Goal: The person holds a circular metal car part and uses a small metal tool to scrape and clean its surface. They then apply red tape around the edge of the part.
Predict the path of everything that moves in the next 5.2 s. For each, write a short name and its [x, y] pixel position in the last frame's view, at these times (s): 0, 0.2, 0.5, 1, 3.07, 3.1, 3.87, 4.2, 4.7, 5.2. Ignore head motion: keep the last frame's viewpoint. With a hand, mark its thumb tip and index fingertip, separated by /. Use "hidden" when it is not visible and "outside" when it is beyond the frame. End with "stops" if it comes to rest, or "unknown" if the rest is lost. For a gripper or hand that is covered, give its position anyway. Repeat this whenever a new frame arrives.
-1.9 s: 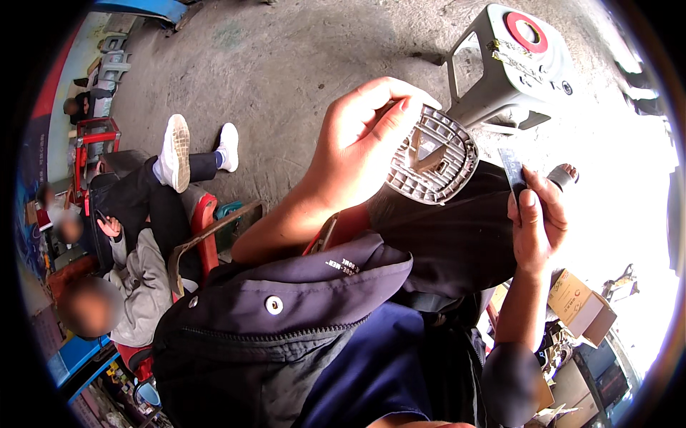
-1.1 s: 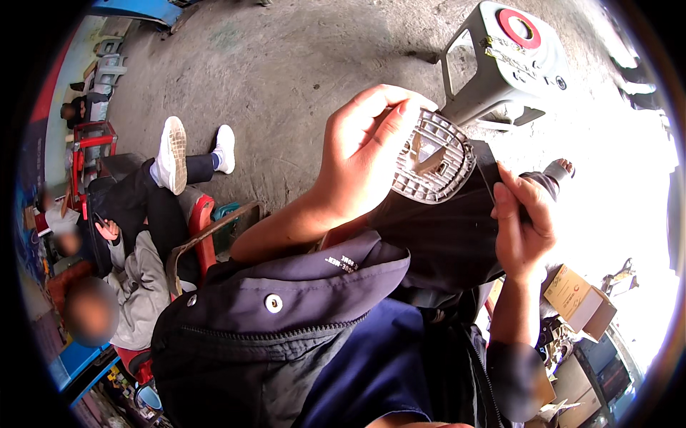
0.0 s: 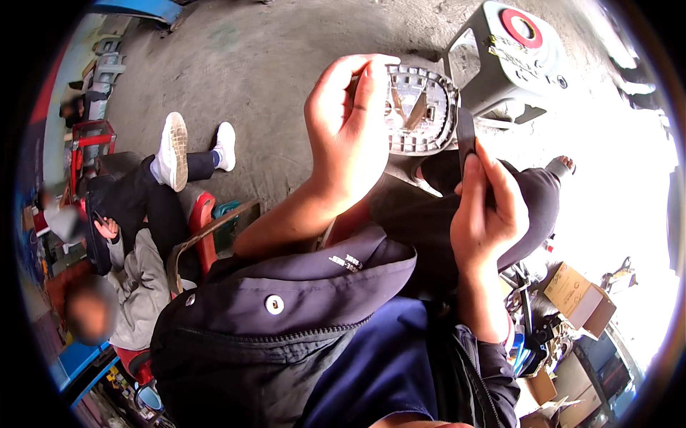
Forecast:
round metal car emblem: [419, 110] [420, 113] [416, 102] [410, 91] [420, 88] [420, 88] [447, 137] [445, 168] [435, 158] [437, 183]
flat metal blade: [466, 135] [465, 131] [452, 135] [447, 139] [519, 149] [520, 146] [485, 128] [555, 110] [496, 133] [496, 177]
left hand: [373, 65]/[389, 68] [379, 70]/[392, 65] [371, 65]/[383, 60] [353, 61]/[361, 62] [369, 69]/[380, 53] [370, 71]/[381, 54] [442, 122]/[446, 102] [447, 135]/[455, 131] [433, 116]/[438, 97] [444, 135]/[458, 139]
right hand: [467, 166]/[476, 146] [464, 160]/[474, 141] [453, 163]/[462, 144] [444, 169]/[454, 150] [518, 176]/[523, 152] [518, 172]/[523, 149] [490, 160]/[492, 154] [554, 118]/[550, 114] [516, 162]/[515, 150] [517, 194]/[515, 176]

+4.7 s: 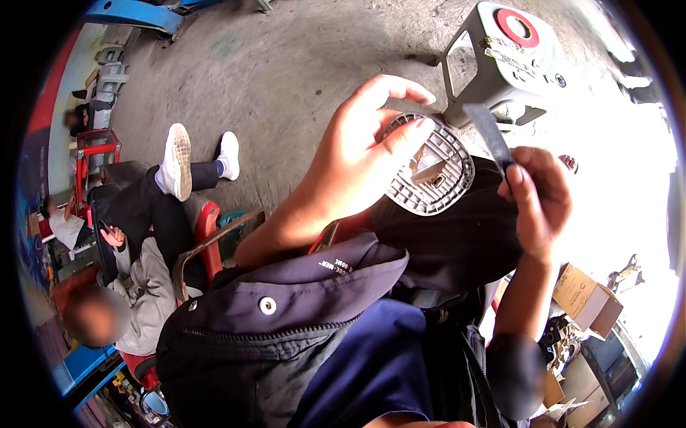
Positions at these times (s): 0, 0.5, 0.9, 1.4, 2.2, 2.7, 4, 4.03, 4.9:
round metal car emblem: [428, 166] [430, 191] [433, 194] [437, 195] [428, 159] [417, 139] [413, 148] [413, 149] [414, 178]
flat metal blade: [491, 137] [491, 182] [491, 193] [483, 195] [511, 183] [467, 158] [496, 165] [495, 166] [490, 196]
left hand: [423, 124]/[429, 104] [436, 142]/[451, 145] [438, 139]/[450, 149] [442, 140]/[454, 150] [410, 106]/[426, 108] [392, 94]/[407, 92] [386, 99]/[402, 94] [388, 100]/[403, 95] [418, 125]/[430, 133]
right hand: [511, 166]/[510, 153] [514, 198]/[511, 180] [516, 212]/[512, 193] [506, 217]/[503, 200] [532, 200]/[526, 182] [501, 175]/[499, 155] [518, 202]/[521, 179] [517, 203]/[520, 180] [518, 212]/[515, 195]

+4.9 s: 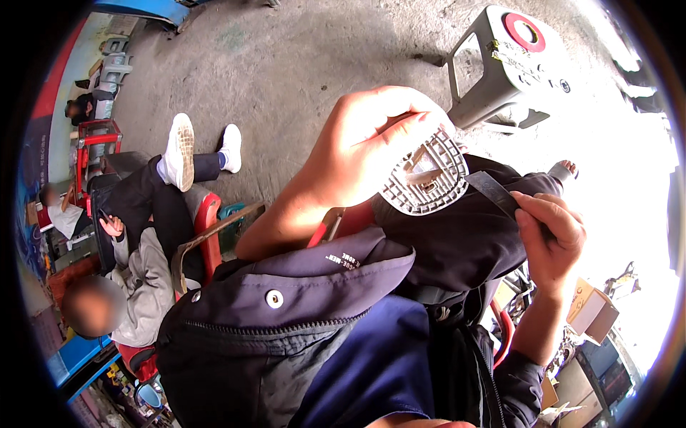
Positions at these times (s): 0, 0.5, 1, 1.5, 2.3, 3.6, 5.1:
round metal car emblem: [424, 171] [422, 181] [423, 177] [425, 178] [423, 181] [423, 199] [433, 121]
flat metal blade: [495, 194] [483, 202] [497, 200] [497, 207] [488, 202] [487, 221] [556, 189]
left hand: [430, 120]/[441, 129] [436, 131]/[444, 142] [431, 126]/[441, 134] [433, 128]/[440, 136] [438, 131]/[446, 141] [446, 148]/[452, 157] [401, 77]/[422, 81]
right hand: [522, 210]/[519, 193] [507, 215]/[502, 202] [524, 222]/[524, 206] [525, 228]/[525, 212] [514, 216]/[507, 208] [516, 230]/[509, 223] [591, 172]/[587, 170]

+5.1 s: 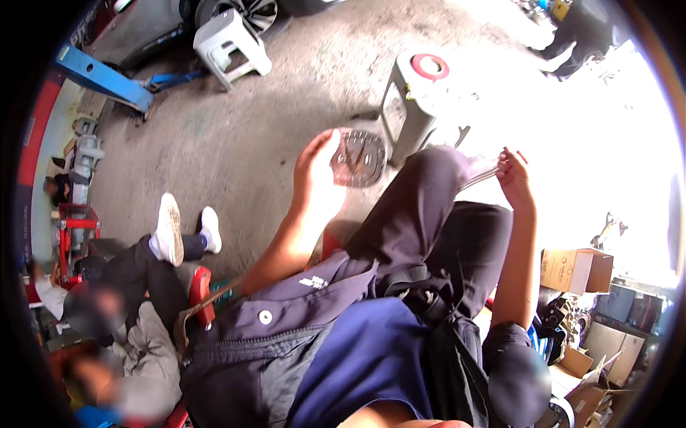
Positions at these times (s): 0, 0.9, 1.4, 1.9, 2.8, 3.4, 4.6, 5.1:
round metal car emblem: [357, 158] [410, 88] [407, 83] [412, 88] [469, 108] [435, 143] [424, 136] [430, 146]
flat metal blade: [480, 177] [477, 120] [474, 99] [474, 93] stops
red tape roll: [429, 66] [429, 66] [429, 66] [429, 66] [413, 58] [419, 136] [453, 166] [451, 167]
left hand: [328, 135]/[343, 133] [394, 73]/[402, 74] [391, 75]/[400, 74] [406, 81]/[409, 81] [428, 71]/[419, 56] [422, 125]/[419, 123] [425, 134]/[427, 128] [434, 146]/[433, 146]
right hand: [505, 149]/[502, 149] [479, 134]/[477, 141] [481, 108]/[485, 110] [445, 116]/[445, 114] [479, 111]/[473, 113] [444, 134]/[438, 140] [454, 143]/[453, 142] [448, 148]/[449, 145]

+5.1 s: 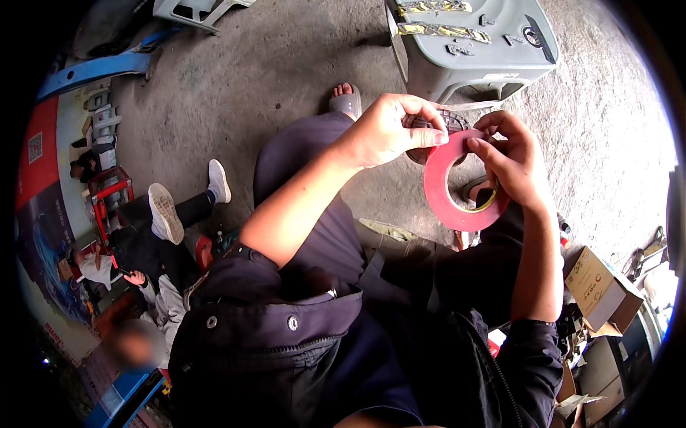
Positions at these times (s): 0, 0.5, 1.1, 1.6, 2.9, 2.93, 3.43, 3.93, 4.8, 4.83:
round metal car emblem: [437, 134] [422, 100] [401, 83] [419, 104] [456, 182] [455, 181] [448, 178] [450, 174] [442, 175] [442, 176]
red tape roll: [468, 180] [467, 166] [455, 158] [499, 137] [527, 134] [527, 135] [531, 141] [508, 197] [519, 143] [526, 134]
left hand: [443, 136]/[443, 134] [415, 91]/[415, 90] [396, 73]/[396, 71] [419, 92]/[421, 89] [451, 176]/[471, 163] [451, 175]/[473, 163] [450, 168]/[464, 163] [449, 164]/[474, 158] [455, 162]/[462, 163] [454, 165]/[461, 165]
right hand: [472, 140]/[478, 132] [484, 130]/[479, 120] [502, 182]/[481, 142] [516, 167]/[529, 136] [570, 149]/[552, 137] [571, 151]/[552, 139] [564, 163]/[558, 144] [529, 218]/[533, 187] [551, 147]/[544, 134] [559, 135]/[549, 127]

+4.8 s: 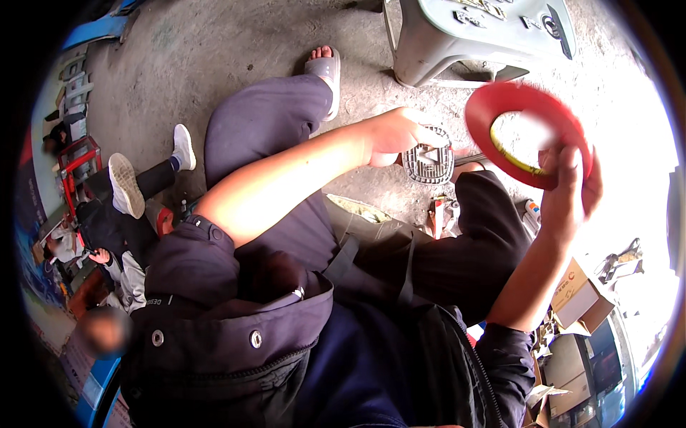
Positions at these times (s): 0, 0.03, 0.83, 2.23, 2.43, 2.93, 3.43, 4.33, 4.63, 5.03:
round metal car emblem: [428, 155] [427, 156] [346, 186] [331, 148] [348, 135] [370, 124] [369, 117] [452, 70] [488, 101] [521, 90]
red tape roll: [527, 136] [534, 127] [430, 202] [423, 193] [418, 194] [420, 197] [419, 205] [384, 259] [379, 293] [384, 309]
left hand: [445, 143]/[452, 145] [443, 145]/[451, 147] [352, 168]/[374, 146] [321, 117]/[341, 102] [350, 115]/[367, 92] [381, 108]/[393, 88] [379, 98]/[390, 79] [478, 67]/[474, 27] [521, 112]/[524, 61] [577, 121]/[569, 53]
right hand: [568, 150]/[559, 133] [576, 138]/[564, 126] [382, 238]/[410, 233] [489, 160]/[481, 155] [452, 126]/[443, 124] [430, 126]/[417, 132] [474, 126]/[468, 107] [532, 160]/[549, 132] [604, 163]/[624, 136] [630, 157]/[649, 130]

